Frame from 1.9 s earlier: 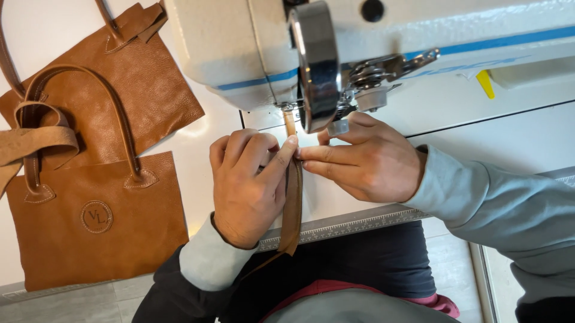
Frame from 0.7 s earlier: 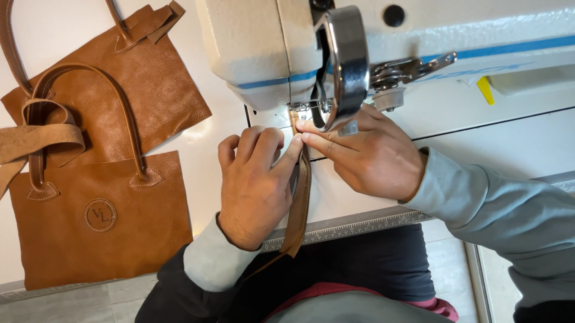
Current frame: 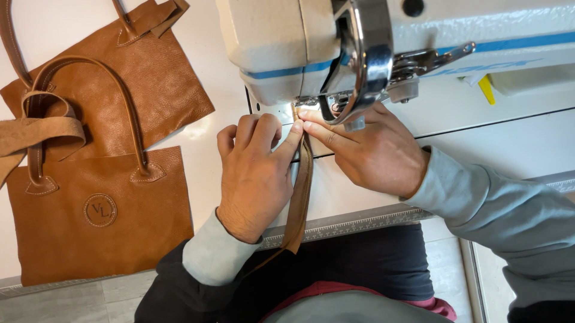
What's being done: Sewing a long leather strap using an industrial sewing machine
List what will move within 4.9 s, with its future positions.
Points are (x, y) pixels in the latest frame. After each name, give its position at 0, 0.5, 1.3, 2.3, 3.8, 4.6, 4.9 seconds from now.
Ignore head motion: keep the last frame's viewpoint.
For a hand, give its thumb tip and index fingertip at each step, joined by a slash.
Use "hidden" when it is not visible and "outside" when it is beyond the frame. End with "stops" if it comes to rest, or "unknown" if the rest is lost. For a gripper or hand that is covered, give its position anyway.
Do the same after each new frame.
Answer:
left hand: (285, 146)/(298, 124) (290, 143)/(303, 130) (294, 149)/(300, 137) (292, 151)/(302, 135) (289, 140)/(296, 123) (291, 142)/(297, 134) (292, 150)/(296, 137)
right hand: (341, 132)/(302, 119) (329, 165)/(311, 156) (337, 141)/(302, 130) (339, 142)/(310, 133) (332, 147)/(313, 142) (336, 143)/(302, 128) (335, 143)/(301, 131)

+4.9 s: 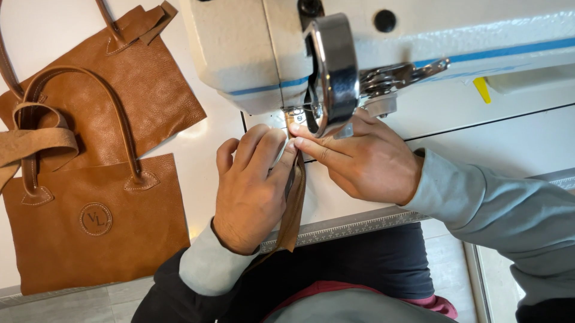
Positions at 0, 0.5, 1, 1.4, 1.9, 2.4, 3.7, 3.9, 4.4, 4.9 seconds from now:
long tan leather strap: (296, 183) (296, 182) (294, 177) (292, 178) (294, 177) (297, 178) (296, 176) (296, 174) (297, 171) (296, 170)
thin brown leather cord: (265, 257) (267, 252) (268, 246) (274, 240) (274, 241) (275, 242) (277, 239) (278, 236) (281, 226) (284, 215)
left hand: (285, 157)/(289, 144) (289, 147)/(288, 136) (288, 144)/(290, 127) (277, 149)/(293, 138) (285, 150)/(292, 139) (290, 154)/(297, 137) (282, 148)/(286, 139) (284, 143)/(286, 140) (276, 145)/(287, 131) (280, 138)/(292, 130)
right hand: (330, 148)/(294, 137) (328, 144)/(295, 128) (326, 159)/(307, 151) (318, 168)/(300, 158) (323, 167)/(303, 158) (325, 171)/(306, 161) (326, 148)/(294, 132) (328, 145)/(292, 129) (325, 145)/(298, 129) (326, 165)/(304, 152)

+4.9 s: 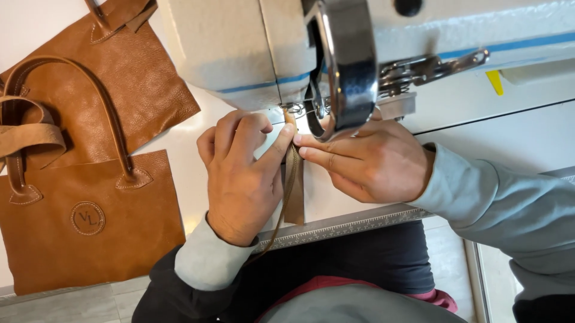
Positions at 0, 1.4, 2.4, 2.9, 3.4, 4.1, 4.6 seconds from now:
thin brown leather cord: (282, 215) (276, 221) (271, 228) (266, 234) (271, 226) (275, 221) (265, 238)
left hand: (277, 135)/(290, 126) (277, 141)/(284, 130) (279, 140)/(281, 132) (285, 139)/(287, 135) (289, 141)/(289, 132) (280, 140)/(289, 129) (281, 144)/(286, 133)
right hand: (326, 163)/(303, 149) (327, 151)/(293, 136) (325, 141)/(289, 125) (319, 158)/(299, 149) (327, 153)/(307, 147) (324, 151)/(291, 136) (327, 142)/(288, 128)

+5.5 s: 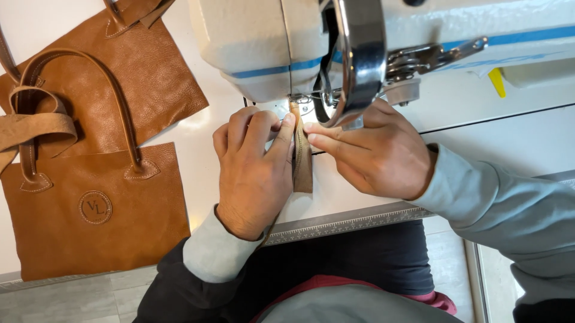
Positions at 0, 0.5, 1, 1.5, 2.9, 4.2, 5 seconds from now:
thin brown leather cord: (270, 228) (277, 216) (273, 221) (278, 214) (272, 220) (268, 219) hidden
left hand: (283, 133)/(293, 115) (284, 130)/(296, 120) (282, 131)/(296, 115) (274, 136)/(282, 147) (280, 147)/(297, 116) (294, 132)/(304, 117) (295, 140)/(301, 120)
right hand: (332, 147)/(312, 140) (328, 158)/(306, 143) (322, 155)/(303, 133) (323, 151)/(302, 125) (318, 163)/(304, 133) (322, 161)/(305, 137) (337, 146)/(314, 131)

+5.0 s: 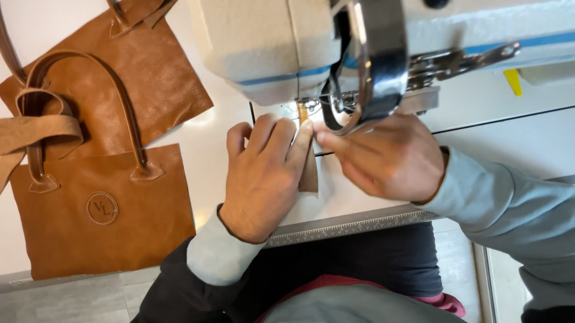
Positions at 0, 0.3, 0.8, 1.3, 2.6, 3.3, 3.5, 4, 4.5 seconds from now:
long tan leather strap: (309, 157) (314, 163) (307, 157) (308, 155) (307, 147) (313, 141) (312, 142) (311, 148) (313, 141)
thin brown leather cord: hidden hidden hidden hidden hidden hidden (316, 191) (325, 207) (294, 197)
left hand: (301, 142)/(307, 121) (305, 148)/(307, 141) (297, 138)/(306, 124) (296, 143)/(302, 129) (301, 141)/(306, 126) (310, 156)/(309, 139) (329, 225)/(326, 203) (280, 155)/(286, 145) (302, 139)/(308, 138)
right hand: (344, 147)/(320, 133) (346, 143)/(305, 123) (337, 142)/(305, 126) (333, 144)/(305, 125) (326, 171)/(314, 157) (331, 174)/(322, 163) (333, 174)/(323, 162) (328, 173)/(319, 167) (327, 175)/(318, 164)

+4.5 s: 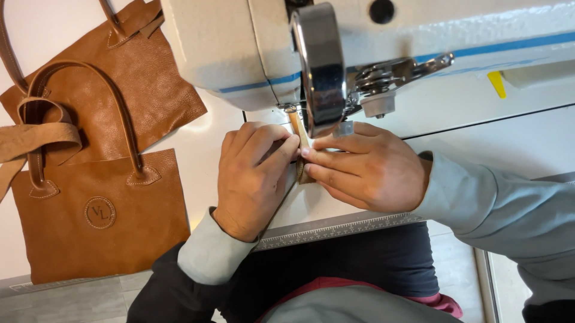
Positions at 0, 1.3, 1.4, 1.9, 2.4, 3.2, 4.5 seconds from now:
long tan leather strap: (302, 144) (305, 157) (304, 154) (304, 159) (304, 158) (302, 154) (302, 153)
thin brown leather cord: (284, 199) (289, 193) (288, 194) hidden hidden (258, 240) (311, 169)
left hand: (291, 142)/(297, 141) (298, 151)/(296, 141) (297, 150)/(296, 139) (296, 159)/(297, 146) (293, 160)/(298, 145) (289, 154)/(297, 135) (294, 138)/(300, 136)
right hand: (316, 177)/(307, 166) (324, 149)/(297, 132) (321, 149)/(301, 128) (336, 136)/(293, 120) (340, 141)/(297, 123) (329, 145)/(306, 130) (327, 222)/(317, 211)

